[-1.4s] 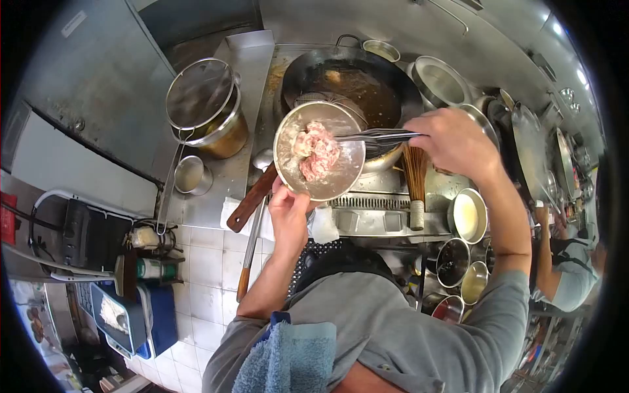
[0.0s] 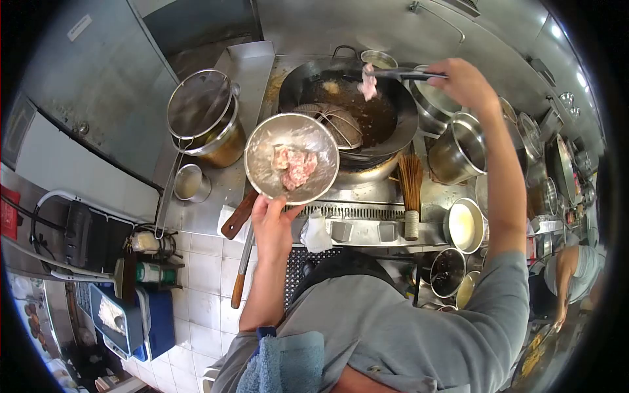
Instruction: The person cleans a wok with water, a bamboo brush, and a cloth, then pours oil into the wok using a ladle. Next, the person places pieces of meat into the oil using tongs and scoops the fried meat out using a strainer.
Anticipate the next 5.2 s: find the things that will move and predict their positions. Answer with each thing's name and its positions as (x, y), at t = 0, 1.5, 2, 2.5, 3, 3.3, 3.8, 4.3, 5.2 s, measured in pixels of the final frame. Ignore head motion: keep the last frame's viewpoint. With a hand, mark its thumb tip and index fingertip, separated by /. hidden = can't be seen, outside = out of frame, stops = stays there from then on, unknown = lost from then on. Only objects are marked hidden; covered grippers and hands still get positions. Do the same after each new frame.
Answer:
steel mixing bowl: (292, 159) (311, 167) (324, 168) (324, 165) (315, 156) (307, 160) (296, 167) (312, 157) (312, 146)
metal tongs with black grips: (405, 75) (393, 123) (365, 161) (364, 159) (387, 120) (401, 91) (406, 84) (387, 131) (385, 91)
battered meat piece: (368, 84) (349, 102) (349, 102) (349, 102) (349, 102) hidden hidden hidden hidden
battered meat piece: hidden (374, 129) (362, 119) (362, 119) hidden hidden hidden hidden hidden
battered meat piece: hidden hidden (319, 168) (317, 166) (331, 129) (350, 94) hidden hidden hidden
long battered meat piece: hidden hidden hidden hidden (330, 176) (321, 179) (309, 186) (329, 153) (328, 110)
left hand: (282, 195)/(283, 191) (294, 204)/(298, 192) (307, 206)/(309, 203) (307, 203)/(306, 207) (303, 192)/(306, 185) (298, 197)/(299, 195) (285, 206)/(287, 206) (299, 194)/(302, 188) (303, 178)/(306, 173)
right hand: (433, 80)/(432, 69) (410, 124)/(414, 117) (400, 163)/(397, 152) (395, 161)/(389, 151) (430, 133)/(425, 117) (433, 103)/(429, 93) (434, 95)/(434, 84) (424, 129)/(417, 119) (419, 100)/(414, 88)

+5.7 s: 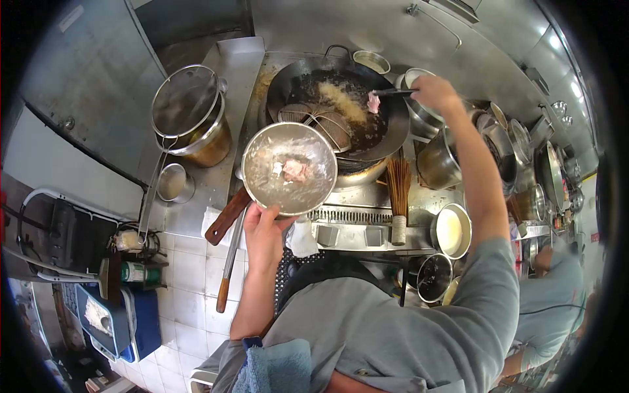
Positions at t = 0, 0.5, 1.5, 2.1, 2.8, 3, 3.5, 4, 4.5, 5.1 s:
steel mixing bowl: (289, 169) (286, 174) (290, 174) (329, 170) (312, 183) (327, 193) (424, 333) outside outside outside
metal tongs with black grips: (395, 92) (385, 82) (411, 112) (384, 156) (352, 93) (394, 92) (408, 354) outside outside outside
small battered meat piece: hidden hidden (293, 174) (330, 161) (331, 97) hidden hidden hidden hidden hidden
left hand: (275, 204)/(278, 199) (279, 211)/(277, 216) (278, 210)/(279, 209) (303, 208)/(303, 213) (288, 224)/(290, 218) (296, 226)/(298, 219) (383, 308)/(395, 297) outside outside outside
right hand: (415, 96)/(417, 91) (420, 93)/(417, 78) (438, 129)/(439, 116) (423, 165)/(418, 153) (370, 102)/(374, 99) (409, 119)/(415, 111) (388, 370)/(405, 364) outside outside outside

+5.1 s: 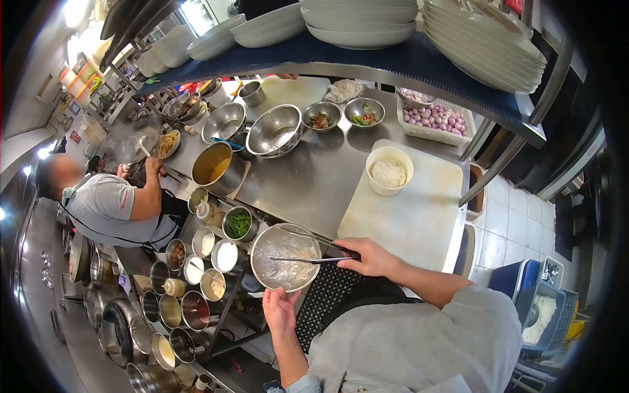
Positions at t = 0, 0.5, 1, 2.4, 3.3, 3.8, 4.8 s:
steel mixing bowl: (286, 257) (303, 237) (315, 172) (315, 172) hidden hidden hidden
metal tongs with black grips: (318, 252) (324, 245) (330, 242) (296, 258) hidden outside outside
left hand: (280, 289)/(277, 278) (296, 263)/(294, 257) (334, 261)/(335, 254) (321, 264)/(323, 255) unknown
right hand: (341, 266)/(336, 242) (347, 262)/(343, 239) (353, 254)/(349, 236) (323, 274)/(316, 241) (273, 348)/(262, 344) (250, 358)/(254, 353) (222, 352)/(225, 356)

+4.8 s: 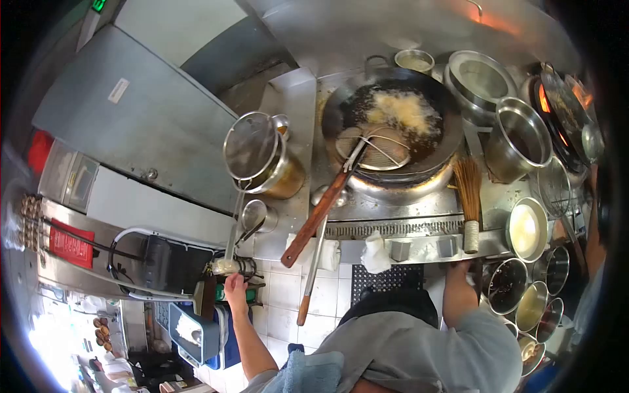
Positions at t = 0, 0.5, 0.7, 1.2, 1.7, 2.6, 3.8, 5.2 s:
fine mesh strainer with metal handle: (250, 147) (250, 146) (245, 117) (446, 69) (550, 89) (389, 81) (388, 87) (402, 73)
wire skimmer with wooden handle: (360, 152) (360, 152) (360, 152) (360, 152) (360, 152) (360, 152) (373, 145) (374, 146)
left hand: (239, 277)/(237, 273) (235, 239)/(244, 236) (252, 238)/(259, 231) (409, 327)/(431, 318) (412, 352)/(416, 350) (300, 281)/(297, 275) (310, 239)/(315, 215) (311, 242)/(316, 216)
right hand: (470, 252)/(465, 245) (423, 309)/(429, 306) (419, 320)/(427, 316) (399, 344)/(407, 324) (472, 342)/(484, 332) (479, 184)/(477, 165) (488, 188)/(483, 164) (486, 184)/(485, 164)

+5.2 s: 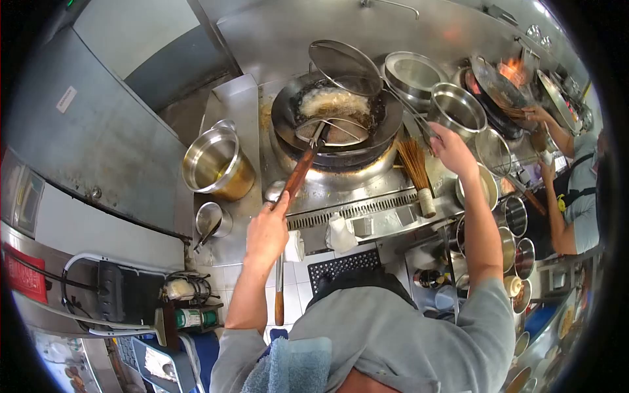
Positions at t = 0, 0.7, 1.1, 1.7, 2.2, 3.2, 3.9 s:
fine mesh strainer with metal handle: (347, 69) (370, 63) (367, 79) (372, 91) (373, 89) (384, 73) (360, 82)
left hand: (283, 220)/(285, 193) (263, 216)/(267, 189) (262, 201)/(265, 177) (254, 192)/(258, 170) (260, 191)/(265, 167) (273, 224)/(277, 197) (274, 218)/(277, 192)
right hand: (435, 140)/(430, 125) (445, 133)/(441, 121) (454, 149)/(448, 139) (447, 159)/(441, 153) (448, 159)/(442, 153) (440, 135)/(437, 127) (437, 138)/(431, 132)

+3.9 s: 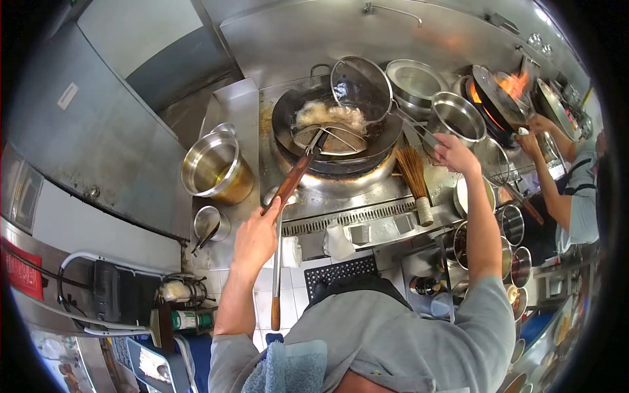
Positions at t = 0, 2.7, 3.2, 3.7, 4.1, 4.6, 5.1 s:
fine mesh strainer with metal handle: (362, 90) hidden (368, 90) (355, 92) (355, 97) (389, 109) (392, 74)
wire skimmer with wooden handle: (321, 140) (350, 148) (327, 147) (325, 143) (333, 142) (349, 151) (343, 157)

